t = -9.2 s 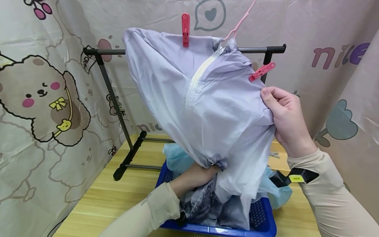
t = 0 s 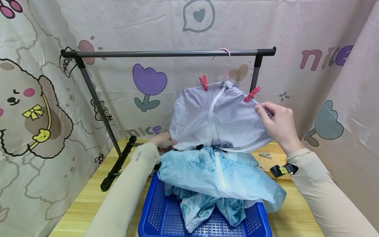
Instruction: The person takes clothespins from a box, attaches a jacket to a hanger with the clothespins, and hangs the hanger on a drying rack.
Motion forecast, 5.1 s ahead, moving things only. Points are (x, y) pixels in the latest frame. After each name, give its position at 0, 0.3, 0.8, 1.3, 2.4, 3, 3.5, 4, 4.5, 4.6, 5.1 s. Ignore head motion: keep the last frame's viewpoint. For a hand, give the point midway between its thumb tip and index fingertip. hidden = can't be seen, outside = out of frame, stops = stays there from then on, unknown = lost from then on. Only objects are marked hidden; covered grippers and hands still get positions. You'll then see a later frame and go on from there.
left hand: (169, 146) (169, 146) (167, 144) (167, 148) (175, 156) (177, 163) (176, 168) (178, 163) (182, 158) (182, 159) (181, 162)
right hand: (255, 108) (254, 108) (256, 116) (260, 127) (257, 147) (253, 153) (252, 153) (252, 153) (250, 158) (248, 157) (242, 154)

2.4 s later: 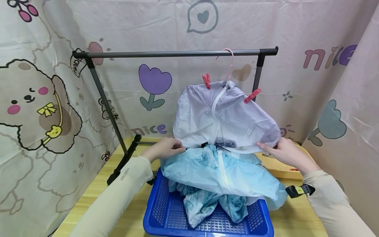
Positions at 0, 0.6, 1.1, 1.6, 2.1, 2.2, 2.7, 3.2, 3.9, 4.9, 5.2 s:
left hand: (179, 154) (181, 160) (180, 165) (182, 160) (186, 155) (186, 156) (185, 159) (185, 158) (193, 163) (194, 159) (200, 153)
right hand: (260, 145) (255, 151) (255, 151) (255, 151) (253, 155) (250, 154) (245, 152) (243, 152) (242, 153) (230, 169) (230, 169)

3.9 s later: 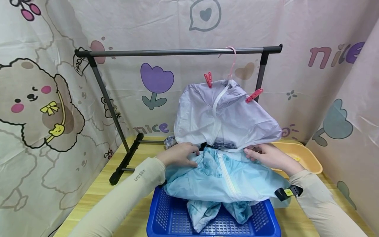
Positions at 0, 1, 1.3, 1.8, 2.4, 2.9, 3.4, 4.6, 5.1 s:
light blue jacket on a blue hanger: (223, 178) (221, 180) (221, 180) (221, 180) (220, 181) (221, 182) (221, 181) (224, 173) (224, 166)
left hand: (194, 163) (195, 158) (201, 152) (206, 148) (204, 146) (200, 156) (199, 164) (189, 159) (181, 150)
right hand: (244, 153) (232, 169) (231, 169) (230, 167) (231, 166) (233, 165) (236, 163) (244, 152) (248, 145)

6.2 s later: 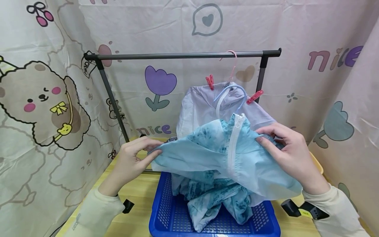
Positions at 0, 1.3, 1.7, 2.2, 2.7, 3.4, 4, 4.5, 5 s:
light blue jacket on a blue hanger: (226, 161) (221, 166) (219, 169) (217, 172) (216, 175) (213, 174) (210, 176) (210, 180) (212, 184)
left hand: (157, 150) (149, 150) (168, 153) (171, 165) (169, 167) (154, 167) (150, 169) (155, 176) (157, 181)
right hand: (255, 137) (247, 144) (241, 150) (238, 154) (240, 158) (256, 162) (264, 171) (264, 179) (273, 172)

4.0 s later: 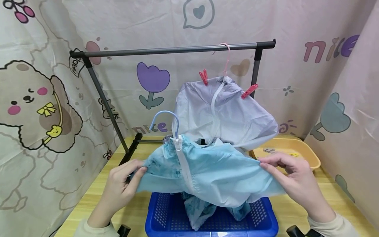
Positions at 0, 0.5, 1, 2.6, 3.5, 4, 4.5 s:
light blue jacket on a blue hanger: (205, 175) (205, 178) (207, 183) stops
left hand: (143, 170) (148, 177) (151, 181) (153, 184) (153, 182) stops
right hand: (260, 168) (260, 176) (270, 168) (258, 155) (265, 165) (265, 165) unknown

